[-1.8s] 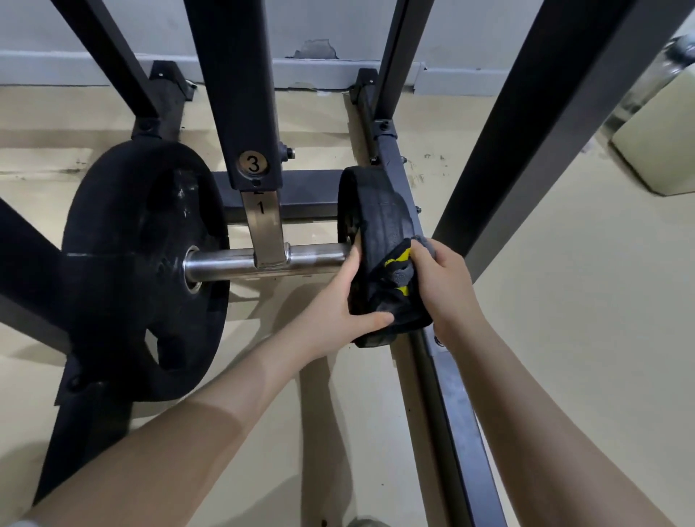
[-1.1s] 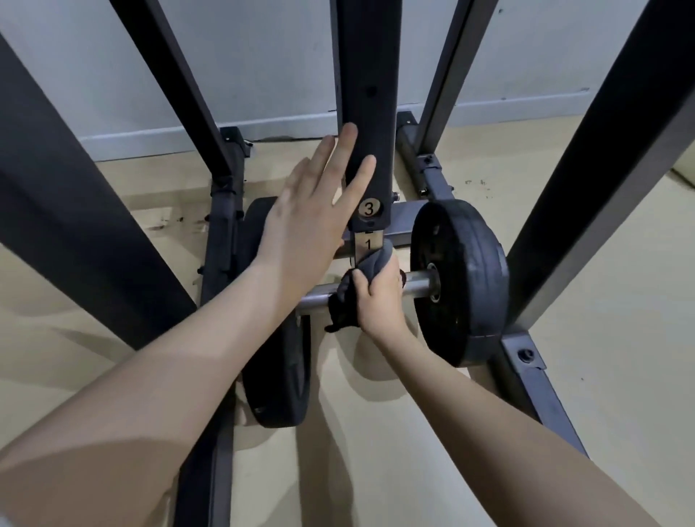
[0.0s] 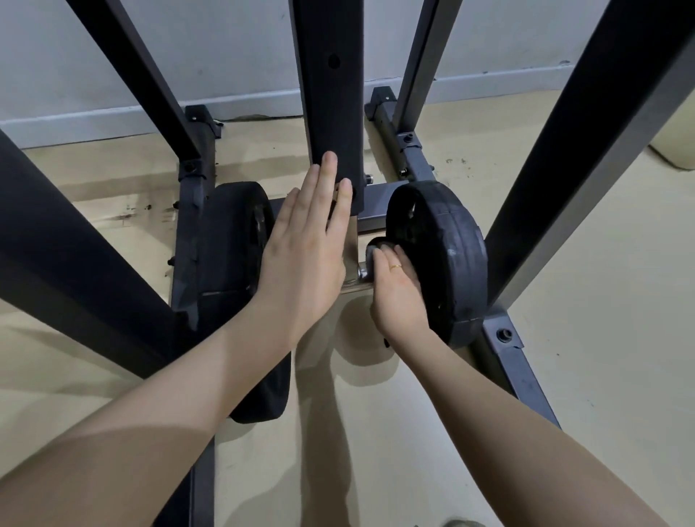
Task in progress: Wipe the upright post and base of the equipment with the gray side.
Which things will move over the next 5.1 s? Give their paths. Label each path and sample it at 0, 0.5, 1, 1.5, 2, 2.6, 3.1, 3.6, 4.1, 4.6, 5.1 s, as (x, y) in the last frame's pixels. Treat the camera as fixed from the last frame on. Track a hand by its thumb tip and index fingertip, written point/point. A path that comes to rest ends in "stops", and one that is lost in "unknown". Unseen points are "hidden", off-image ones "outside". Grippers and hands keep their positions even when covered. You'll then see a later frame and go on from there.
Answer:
gray and yellow cleaning cloth: (378, 250) (478, 295) (451, 305) (432, 248) (423, 262) (359, 93) outside outside outside outside outside
pair of small black weight plates: (438, 262) (444, 261) (416, 268) (391, 273) (386, 262) stops
left hand: (319, 248)/(336, 179) (471, 270)/(435, 234) (459, 282)/(416, 274) (408, 283)/(362, 231) (376, 236)/(347, 173) (316, 55)/outside outside outside outside outside unknown
right hand: (387, 281)/(373, 246) (478, 278)/(473, 235) (438, 280)/(431, 226) (418, 255)/(404, 245) (437, 246)/(435, 243) (373, 69)/(364, 70) outside outside outside outside unknown

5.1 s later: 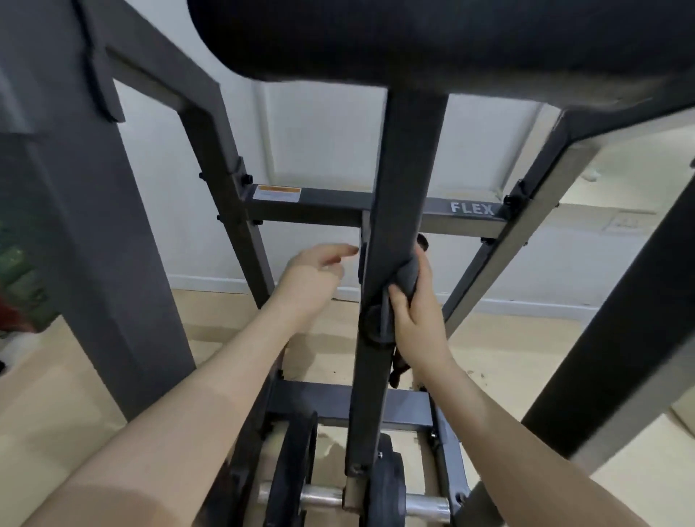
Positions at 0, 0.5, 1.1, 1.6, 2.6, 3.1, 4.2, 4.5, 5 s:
gray and yellow cleaning cloth: (393, 296) (402, 230) (400, 204) (438, 279) outside hidden hidden hidden hidden
left hand: (339, 260)/(361, 242) (392, 179)/(386, 155) (374, 193)/(375, 194) (373, 287)/(375, 224) outside outside unknown
right hand: (392, 282)/(413, 237) (409, 211)/(408, 184) (422, 172)/(412, 164) (455, 269)/(441, 236) outside unknown

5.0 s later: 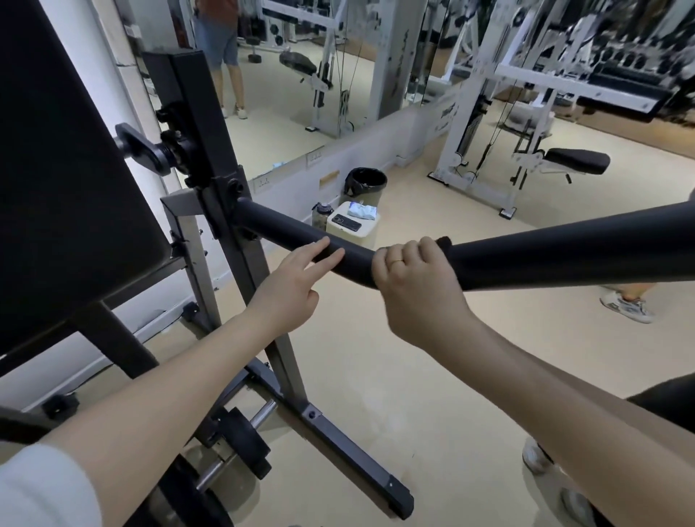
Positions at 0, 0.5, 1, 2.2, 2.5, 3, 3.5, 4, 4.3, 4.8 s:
gray and yellow cleaning cloth: (440, 244) (479, 234) (523, 227) outside outside (646, 336) outside outside outside outside
left hand: (304, 284)/(337, 245) (348, 291)/(386, 247) (372, 391)/(385, 317) (682, 480)/(693, 380) outside outside outside outside outside outside
right hand: (400, 282)/(398, 254) (426, 272)/(414, 237) (468, 291)/(466, 246) outside outside (659, 311)/(634, 311) outside unknown

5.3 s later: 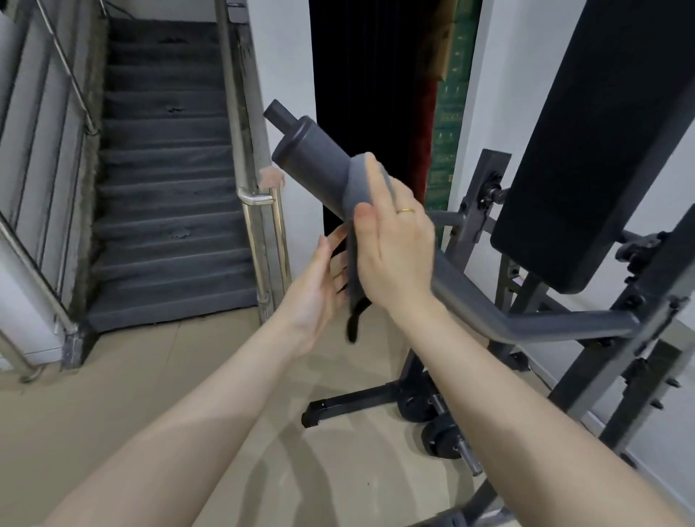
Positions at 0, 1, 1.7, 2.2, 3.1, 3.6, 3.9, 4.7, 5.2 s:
gray and yellow cleaning cloth: (358, 201) (451, 280) (470, 292) (427, 249) (406, 250) (444, 285) (492, 323) (503, 332) (594, 329)
left hand: (331, 235)/(355, 223) (430, 287)/(425, 271) (464, 313)/(452, 295) (408, 267)/(410, 256) (377, 236)/(359, 210) (422, 269)/(399, 249) (470, 315)/(451, 297) (490, 328)/(482, 320) (580, 350)/(581, 354)
right hand: (367, 198)/(375, 154) (460, 281)/(444, 259) (482, 288)/(457, 270) (435, 255)/(419, 223) (393, 262)/(411, 210) (427, 300)/(447, 250) (473, 336)/(486, 304) (507, 363)/(496, 312) (611, 338)/(587, 309)

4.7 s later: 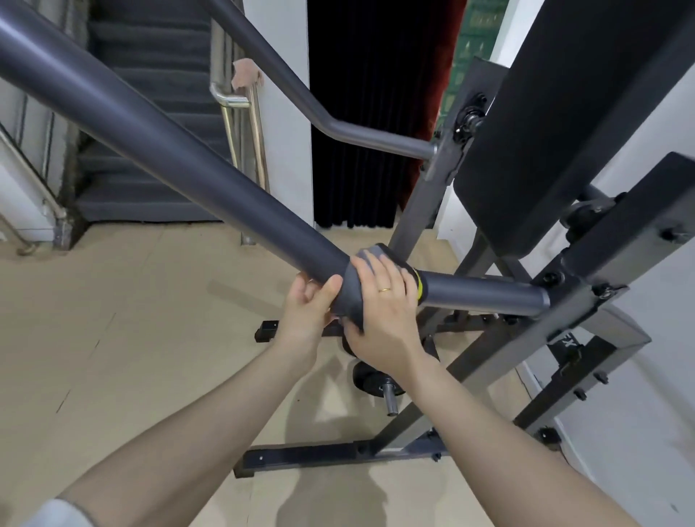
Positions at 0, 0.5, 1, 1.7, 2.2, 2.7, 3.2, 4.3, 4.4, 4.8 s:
gray and yellow cleaning cloth: (358, 285) (491, 302) (493, 298) (388, 288) (270, 221) (442, 293) (529, 289) (678, 148) (671, 156) (668, 168)
left hand: (336, 276)/(334, 265) (435, 322)/(436, 327) (421, 299)/(429, 270) (310, 266)/(324, 253) (206, 210)/(229, 190) (333, 285)/(354, 272) (474, 325)/(482, 293) (581, 257)/(610, 213) (584, 262)/(609, 224) (587, 245)/(612, 210)
right hand: (351, 320)/(357, 260) (504, 316)/(493, 277) (499, 320)/(495, 280) (361, 317)/(396, 268) (252, 245)/(277, 181) (437, 312)/(437, 270) (556, 292)/(525, 267) (654, 173)/(659, 157) (631, 191)/(630, 179) (666, 162)/(651, 162)

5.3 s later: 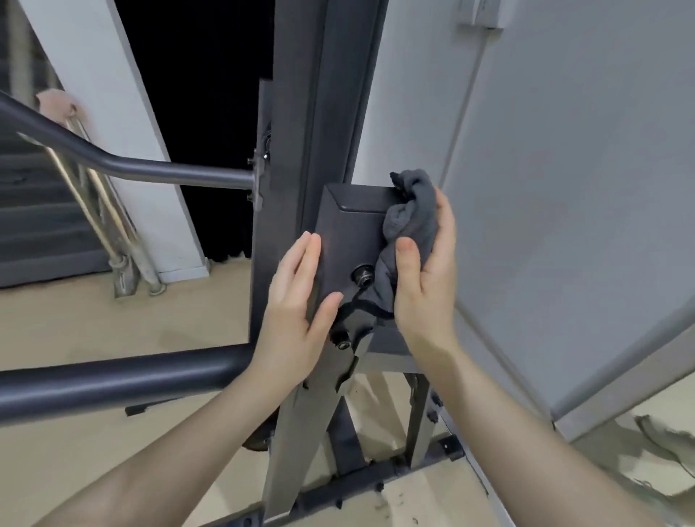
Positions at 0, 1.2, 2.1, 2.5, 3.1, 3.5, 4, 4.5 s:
gray and yellow cleaning cloth: (404, 230) (307, 267) (357, 318) (361, 326) (348, 332) (327, 359) (371, 327) (369, 337)
left hand: (338, 286)/(312, 231) (314, 312)/(324, 286) (282, 366)/(312, 299) (264, 379)/(310, 304) (250, 384)/(293, 315) (244, 397)/(282, 330) (284, 375)/(302, 307) (298, 384)/(303, 308)
right hand: (403, 229)/(428, 184) (326, 281)/(303, 255) (346, 348)/(358, 295) (327, 337)/(385, 308) (345, 381)/(340, 323) (295, 400)/(323, 349) (362, 341)/(383, 301) (357, 358)/(379, 311)

